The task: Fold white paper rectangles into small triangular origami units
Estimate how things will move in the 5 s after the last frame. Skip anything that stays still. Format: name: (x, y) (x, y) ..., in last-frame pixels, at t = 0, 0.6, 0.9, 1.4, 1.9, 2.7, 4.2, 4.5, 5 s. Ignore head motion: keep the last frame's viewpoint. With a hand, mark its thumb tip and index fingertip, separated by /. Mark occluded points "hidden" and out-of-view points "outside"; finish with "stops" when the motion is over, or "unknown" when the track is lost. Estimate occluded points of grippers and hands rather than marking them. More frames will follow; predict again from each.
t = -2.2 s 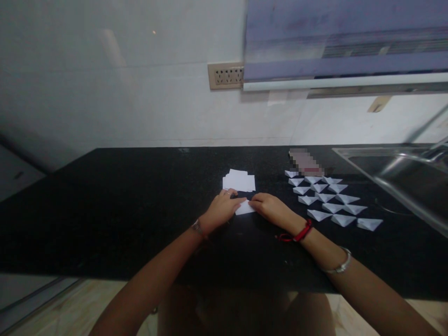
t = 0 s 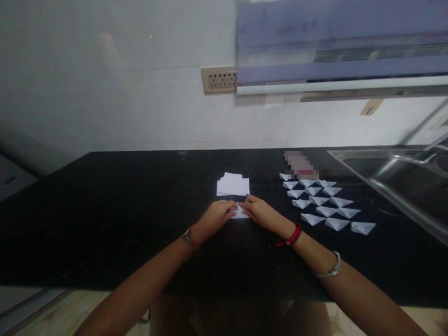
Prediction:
left hand: (236, 212)/(238, 211) (235, 212)/(238, 211) (235, 211)/(239, 210) (234, 212)/(240, 210) (226, 218)/(229, 219) (233, 208)/(235, 209) (232, 211)/(234, 213) (227, 214)/(230, 218) (223, 220)/(234, 218)
right hand: (244, 211)/(238, 209) (243, 212)/(242, 213) (244, 213)/(238, 209) (243, 212)/(239, 211) (243, 214)/(239, 210) (248, 207)/(243, 210) (247, 211)/(245, 214) (250, 216)/(248, 219) (248, 220)/(244, 219)

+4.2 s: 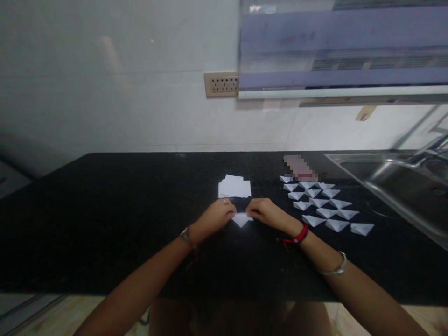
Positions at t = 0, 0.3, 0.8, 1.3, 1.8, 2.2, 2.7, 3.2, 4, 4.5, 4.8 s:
white folded paper piece: (241, 218) (240, 220) (239, 219) (239, 218) (242, 220) (243, 222) (237, 207) (240, 209) (239, 208) stops
left hand: (234, 213)/(235, 215) (229, 216)/(232, 220) (225, 222)/(235, 219) (234, 217)/(234, 214) (235, 215)/(235, 215) (236, 218)/(235, 216) (236, 203)/(232, 200) (238, 207)/(236, 204) (235, 208)/(236, 204) (233, 206)/(235, 201) (237, 205)/(235, 202)
right hand: (248, 213)/(247, 216) (252, 218)/(250, 221) (250, 221)/(246, 221) (245, 218)/(241, 215) (248, 223)/(244, 217) (246, 218)/(244, 217) (243, 208)/(241, 212) (243, 209)/(239, 210) (247, 208)/(240, 204) (246, 203)/(243, 205) (243, 207)/(245, 200)

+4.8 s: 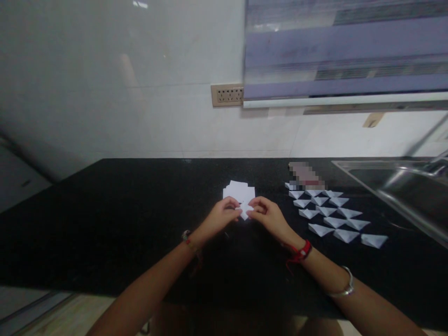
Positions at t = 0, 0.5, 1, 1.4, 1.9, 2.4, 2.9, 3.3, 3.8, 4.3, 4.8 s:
left hand: (242, 211)/(240, 208) (244, 215)/(242, 213) (245, 214)/(242, 214) (247, 211)/(242, 213) (249, 215)/(246, 212) (236, 211)/(240, 214) (242, 210)/(239, 208) (240, 210)/(241, 214) (246, 215)/(248, 215) (239, 211)/(242, 209) (241, 211)/(241, 209)
right hand: (247, 213)/(249, 207) (246, 213)/(246, 212) (248, 209)/(247, 211) (250, 205)/(251, 209) (252, 204)/(250, 206) (252, 213)/(245, 214) (251, 215)/(244, 212) (246, 211)/(248, 205) (247, 210)/(249, 207) (247, 214)/(243, 212) (249, 215)/(242, 214)

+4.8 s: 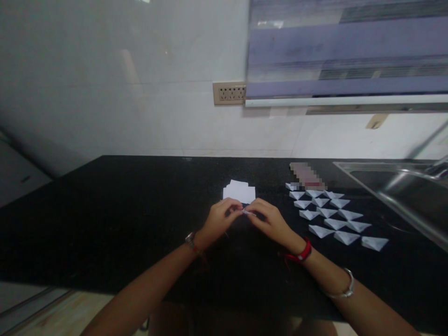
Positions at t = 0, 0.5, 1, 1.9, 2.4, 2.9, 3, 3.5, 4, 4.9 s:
white folded paper piece: (244, 212) (244, 212) (244, 226) (239, 226) (238, 225) (239, 226) (238, 226) (239, 227) (240, 226) (243, 224)
left hand: (242, 211)/(242, 210) (241, 211)/(242, 207) (242, 220)/(242, 220) (234, 222)/(235, 226) (232, 226)/(234, 226) (234, 226)/(230, 230) (234, 226)/(229, 230) (223, 229)/(233, 231) (236, 227)/(233, 227) (238, 225)/(242, 223)
right hand: (249, 215)/(243, 214) (247, 214)/(245, 205) (246, 218)/(246, 221) (247, 225)/(242, 228) (246, 233)/(242, 233) (250, 231)/(248, 234) (248, 233)/(247, 236) (257, 232)/(248, 236) (248, 231)/(242, 228) (250, 223)/(246, 224)

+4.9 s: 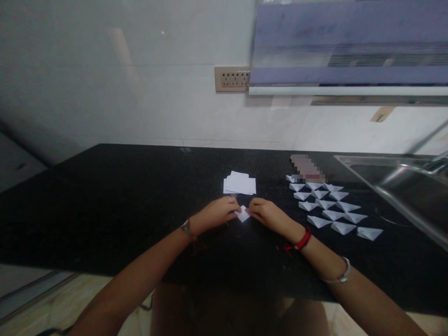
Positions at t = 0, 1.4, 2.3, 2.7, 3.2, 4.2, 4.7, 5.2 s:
white folded paper piece: (243, 214) (241, 207) (244, 208) (241, 205) (243, 207) (244, 204) (243, 207) (245, 201)
left hand: (238, 215)/(242, 213) (236, 208)/(237, 205) (229, 215)/(241, 212) (242, 207)/(239, 202) (238, 208)/(239, 205) (245, 205)/(241, 204) (242, 203)/(241, 206) (241, 197)/(240, 200)
right hand: (251, 213)/(246, 214) (250, 207)/(249, 208) (253, 213)/(248, 211) (246, 208)/(241, 209) (249, 207)/(241, 205) (244, 204)/(243, 204) (246, 204)/(244, 205) (251, 199)/(251, 201)

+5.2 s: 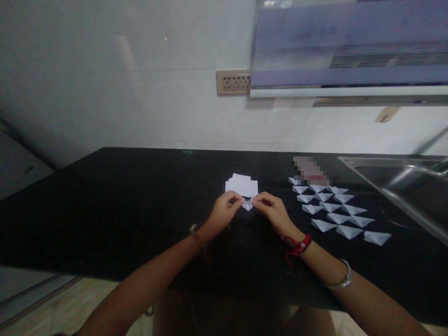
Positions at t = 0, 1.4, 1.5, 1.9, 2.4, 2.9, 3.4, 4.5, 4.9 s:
white folded paper piece: (247, 204) (248, 206) (247, 205) (248, 207) (247, 206) (246, 205) (249, 208) (247, 210) (244, 213)
left hand: (243, 200)/(242, 203) (243, 202)/(244, 204) (243, 202)/(244, 204) (245, 205)/(248, 208) (243, 204)/(247, 208) (243, 202)/(246, 204) (245, 204)/(249, 206) (241, 203)/(244, 204) (241, 210)/(238, 208)
right hand: (253, 202)/(253, 204) (251, 207)/(249, 209) (251, 208)/(248, 209) (253, 209)/(251, 209) (251, 208)/(246, 208) (250, 209)/(246, 208) (253, 206)/(253, 207) (252, 206)/(249, 200) (252, 210)/(244, 204)

